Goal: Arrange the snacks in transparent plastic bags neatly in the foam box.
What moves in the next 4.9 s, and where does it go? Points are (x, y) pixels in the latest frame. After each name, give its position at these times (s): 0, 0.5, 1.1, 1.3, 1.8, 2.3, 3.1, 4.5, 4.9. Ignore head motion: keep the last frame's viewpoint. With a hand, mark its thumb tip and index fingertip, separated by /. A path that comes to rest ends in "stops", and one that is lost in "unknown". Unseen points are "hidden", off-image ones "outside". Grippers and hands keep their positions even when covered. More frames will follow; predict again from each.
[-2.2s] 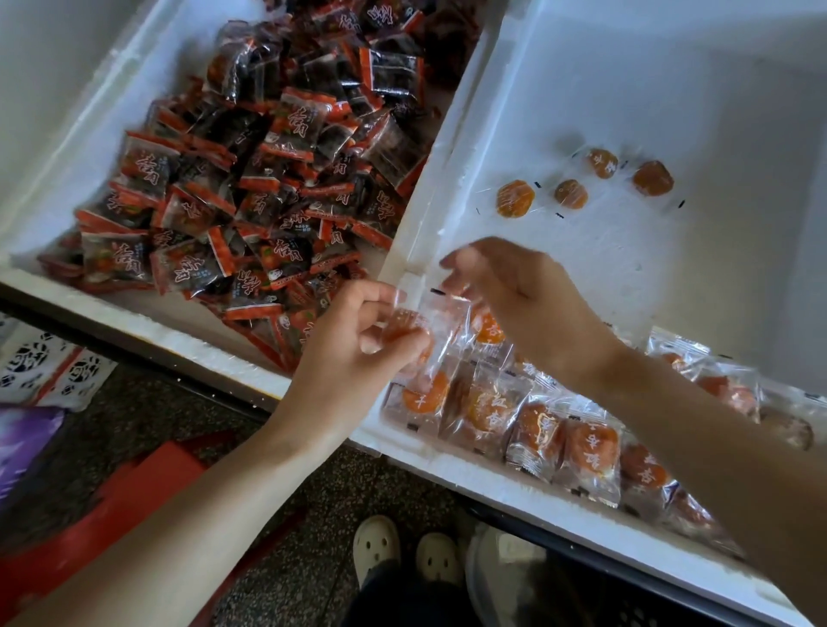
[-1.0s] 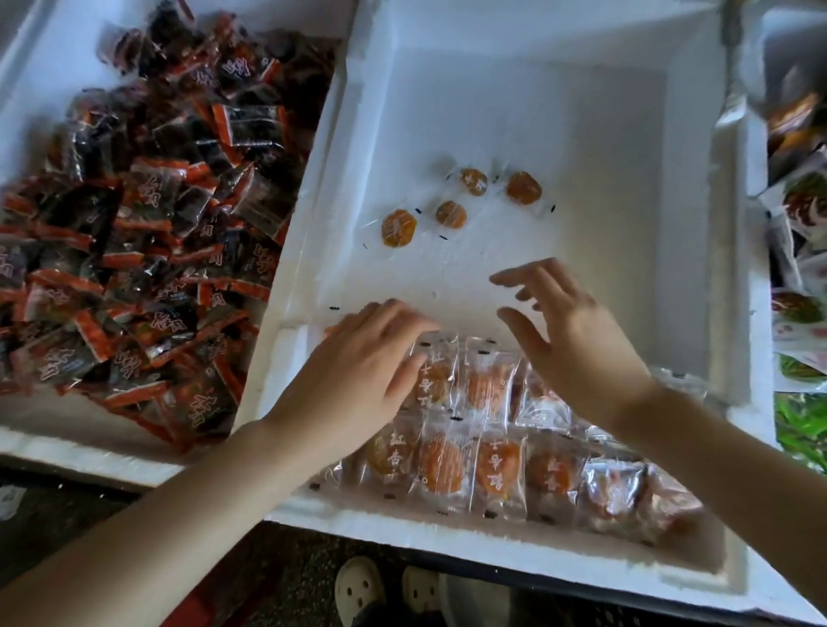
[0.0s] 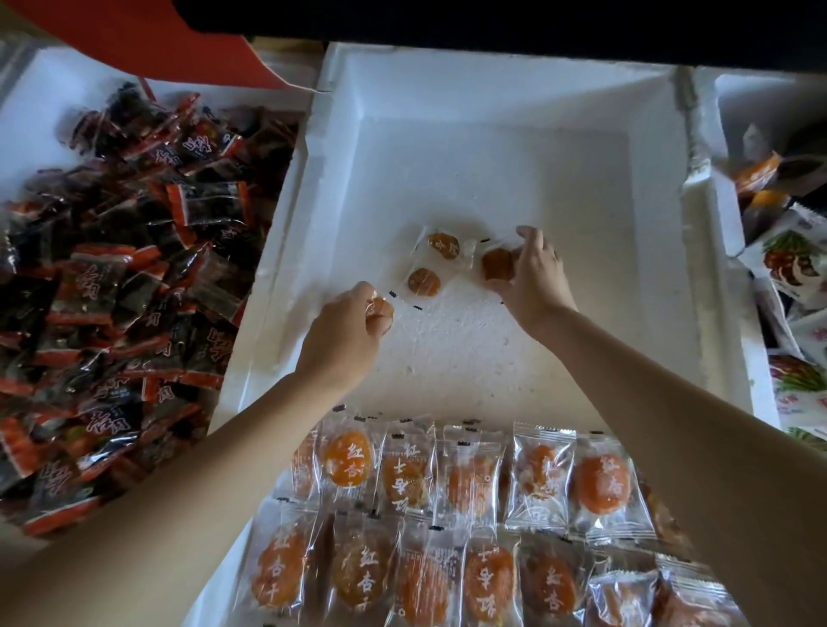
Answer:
clear-wrapped orange apricot: (377, 310) (403, 306) (354, 315) (351, 317) (362, 334) (334, 351) (327, 405) (479, 554) (468, 538)
clear-wrapped orange apricot: (499, 264) (447, 297) (354, 308) (349, 310) hidden hidden hidden hidden hidden
small clear-wrapped apricot: (443, 244) (443, 244) (442, 243) (449, 255) (381, 322) (324, 338) (310, 395) (518, 557) (485, 530)
small clear-wrapped apricot: (424, 282) (424, 282) (424, 282) (424, 282) (424, 282) (420, 284) (461, 413) (547, 568) (561, 577)
left hand: (381, 308)/(376, 306) (386, 279)/(399, 284) (367, 304)/(347, 294) (363, 306)/(342, 299) (365, 296)/(363, 307) (343, 330)/(327, 316) (340, 387)/(319, 360) (522, 543)/(513, 526) (469, 526)/(472, 511)
right hand: (492, 278)/(519, 227) (464, 293)/(458, 280) (434, 262)/(435, 214) (432, 269)/(444, 228) (387, 307)/(374, 313) (418, 285)/(441, 242) (473, 370)/(459, 369) (505, 623)/(548, 540) (586, 568)/(576, 534)

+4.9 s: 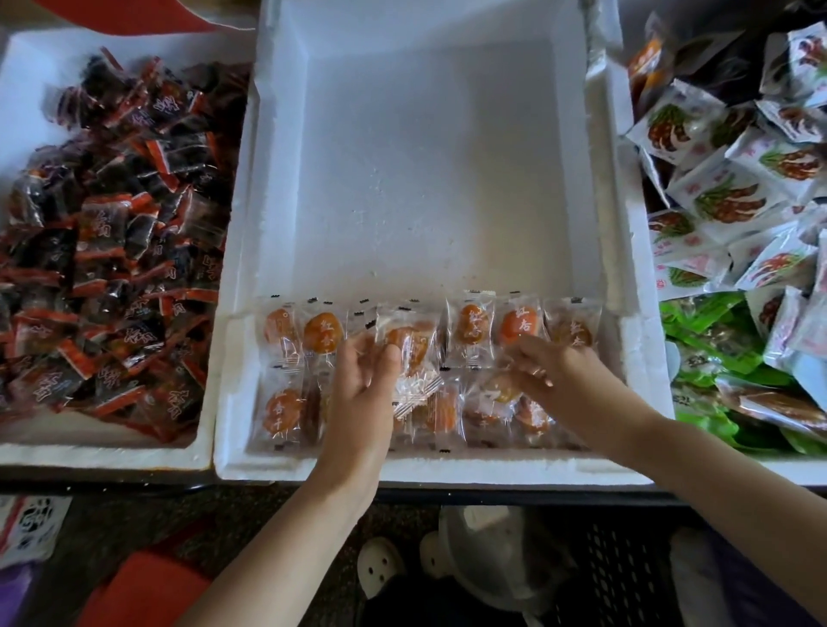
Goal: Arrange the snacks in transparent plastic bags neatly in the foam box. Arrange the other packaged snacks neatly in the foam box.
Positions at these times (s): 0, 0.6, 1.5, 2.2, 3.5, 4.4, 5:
clear-wrapped orange apricot: (407, 362) (414, 375) (323, 390) (260, 398) (284, 411) stops
clear-wrapped orange apricot: hidden hidden hidden (318, 372) (336, 412) stops
small clear-wrapped apricot: (410, 344) (417, 358) (309, 367) (217, 381) hidden hidden hidden
small clear-wrapped apricot: (491, 398) (494, 414) (421, 406) (421, 406) hidden hidden hidden
left hand: (399, 343)/(401, 334) (410, 356)/(412, 346) (305, 355)/(312, 351) (244, 374)/(229, 362) (457, 422)/(474, 359) (363, 440)/(384, 385) outside
right hand: (497, 375)/(493, 359) (474, 396)/(469, 365) (379, 337)/(392, 326) (317, 346)/(313, 333) (527, 373)/(525, 354) (415, 378)/(390, 335) (149, 418)/(179, 332)

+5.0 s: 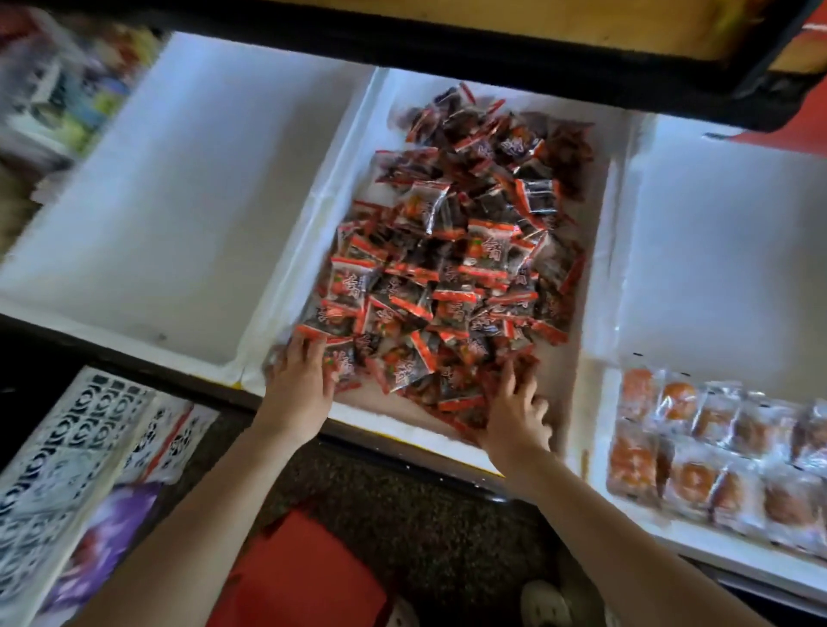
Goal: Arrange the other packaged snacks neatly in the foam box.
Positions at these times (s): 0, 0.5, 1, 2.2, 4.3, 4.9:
pile of red-edged dark snack packets: (459, 259) (440, 256) (451, 268) (449, 263) (459, 250) (458, 246)
left hand: (330, 370)/(323, 332) (413, 348)/(388, 293) (442, 318)/(448, 248) (362, 340)/(324, 312) (437, 345)/(452, 285) (397, 367)/(416, 301)
right hand: (469, 422)/(513, 354) (451, 387)/(498, 314) (454, 329)/(462, 252) (476, 436)/(493, 336) (473, 355)/(485, 283) (443, 355)/(453, 293)

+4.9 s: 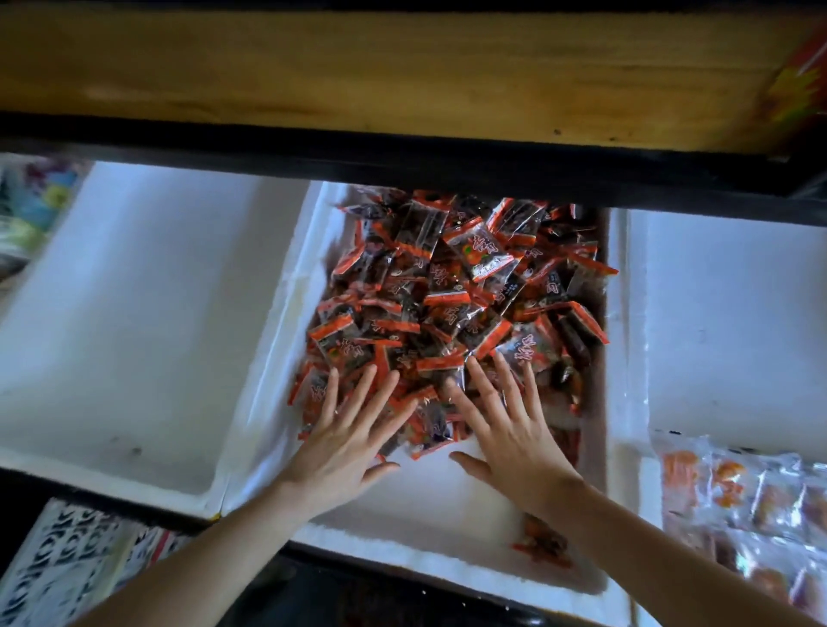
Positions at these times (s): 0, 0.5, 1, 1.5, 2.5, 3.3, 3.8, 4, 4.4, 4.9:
pile of red-edged dark snack packets: (452, 317) (459, 290) (470, 247) (454, 279) (450, 286) stops
red-edged dark snack packet: hidden hidden hidden hidden (343, 526) (343, 526) (343, 526) (394, 465) (358, 469) (236, 518)
red-edged dark snack packet: hidden hidden hidden (410, 358) (410, 358) (401, 347) (383, 336) (372, 340) (371, 335) (335, 353)
red-edged dark snack packet: hidden hidden hidden hidden (380, 347) (345, 324) (360, 337) (347, 342) (332, 337) (313, 331)
left hand: (399, 462)/(412, 388) (421, 389)/(432, 329) (441, 318)/(446, 265) (430, 295)/(429, 263) (377, 354)/(379, 347) (356, 319)/(361, 310) (385, 342)/(393, 328) (371, 359)/(386, 325) (376, 351)/(388, 321) (373, 360)/(381, 373)
right hand: (449, 447)/(452, 374) (445, 400)/(443, 325) (464, 323)/(474, 266) (446, 334)/(465, 287) (380, 332)/(382, 347) (398, 355)/(412, 346) (400, 350)/(412, 345) (432, 423)/(432, 380) (424, 383)/(439, 376) (370, 357)/(374, 355)

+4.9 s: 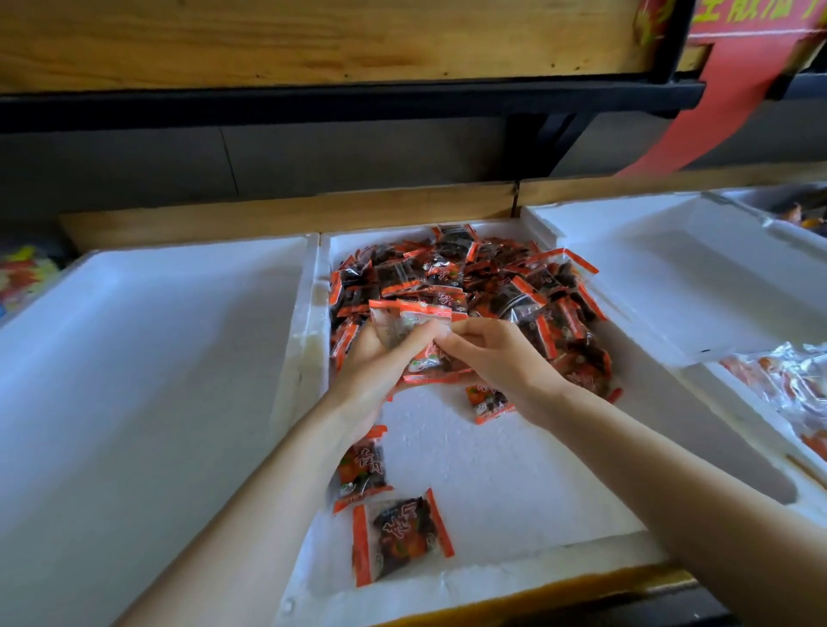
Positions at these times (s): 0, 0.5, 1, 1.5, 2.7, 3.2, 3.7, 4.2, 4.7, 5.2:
red-edged dark snack packet: (359, 469) (359, 469) (359, 469) (354, 498) (366, 549) stops
red-edged dark snack packet: (402, 534) (404, 535) (464, 510) (431, 536) stops
red-edged dark snack packet: (656, 479) (656, 479) (656, 479) (656, 479) hidden (664, 478) (563, 488) (497, 521) stops
red-edged dark snack packet: (420, 340) (369, 338) (317, 346) (304, 356) (353, 381) (444, 383) (479, 356) (474, 362) (542, 391) (560, 510)
red-edged dark snack packet: (394, 336) hidden hidden hidden hidden hidden hidden hidden (461, 356) (474, 365)
red-edged dark snack packet: (359, 333) (337, 326) (293, 326) (278, 338) (320, 354) (397, 350) (427, 331) (428, 337) (446, 350) (464, 364)
left hand: (440, 323)/(454, 328) (392, 307)/(377, 311) (354, 310)/(350, 308) (331, 324)/(329, 317) (379, 350)/(375, 343) (450, 352)/(452, 347) (481, 336)/(485, 324) (480, 343)/(483, 333) (487, 348)/(493, 346) (494, 354)/(505, 355)
right hand: (432, 331)/(427, 346) (395, 541)/(386, 490) (448, 494)/(503, 521) (343, 517)/(321, 464) (427, 490)/(425, 452) (644, 505)/(618, 446) (518, 446)/(526, 451) (471, 460)/(481, 432) (541, 379)/(541, 392) (549, 483)/(549, 440)

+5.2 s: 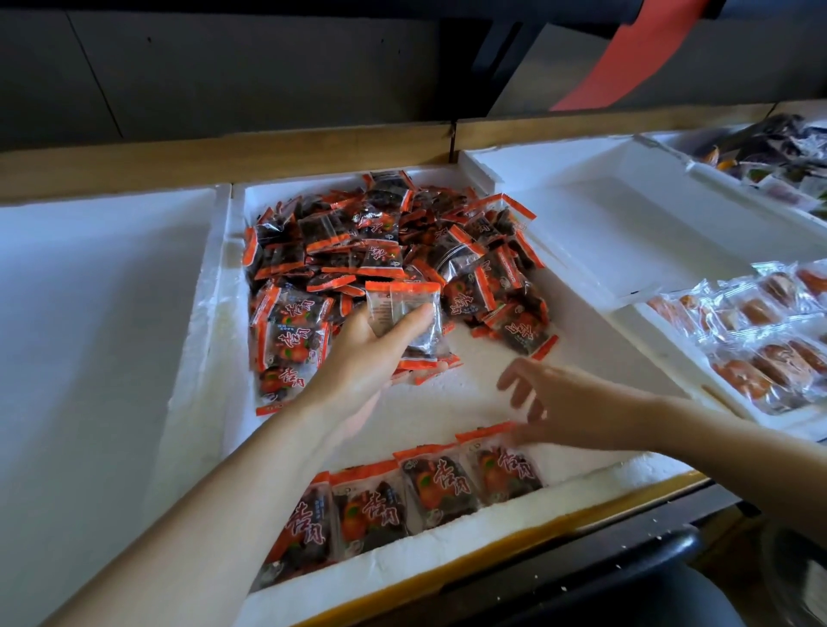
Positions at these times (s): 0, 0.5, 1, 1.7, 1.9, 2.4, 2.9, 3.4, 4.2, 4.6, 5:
red-edged dark snack packet: (404, 323) (482, 345) (561, 440) stops
red-edged dark snack packet: (397, 322) (417, 335) (420, 347) (476, 370) (545, 333) (606, 425) (613, 432) stops
red-edged dark snack packet: (426, 351) (426, 351) (426, 351) (426, 351) (426, 351) (426, 351) (429, 357) (432, 362) (397, 310) (329, 316) (305, 316)
red-edged dark snack packet: (523, 331) (523, 331) (523, 331) (523, 331) (523, 331) (523, 331) (523, 331) (509, 329) (414, 285) (325, 291) (294, 294)
left hand: (429, 309)/(441, 309) (428, 309)/(443, 317) (431, 316)/(445, 330) (486, 343)/(481, 348) (510, 349)/(506, 346) (569, 452)/(564, 402) (496, 382)/(494, 344) (451, 377)/(436, 331) (377, 265)/(407, 274) (343, 280)/(355, 267) (307, 285)/(313, 270)
right hand: (490, 437)/(490, 393) (483, 340)/(467, 330) (551, 434)/(552, 430) (479, 363)/(475, 351) (564, 331)/(566, 323) (616, 427)/(581, 399) (556, 379)/(525, 335) (495, 346)/(510, 298) (399, 260)/(427, 244) (330, 248)/(337, 249) (414, 343)/(408, 277)

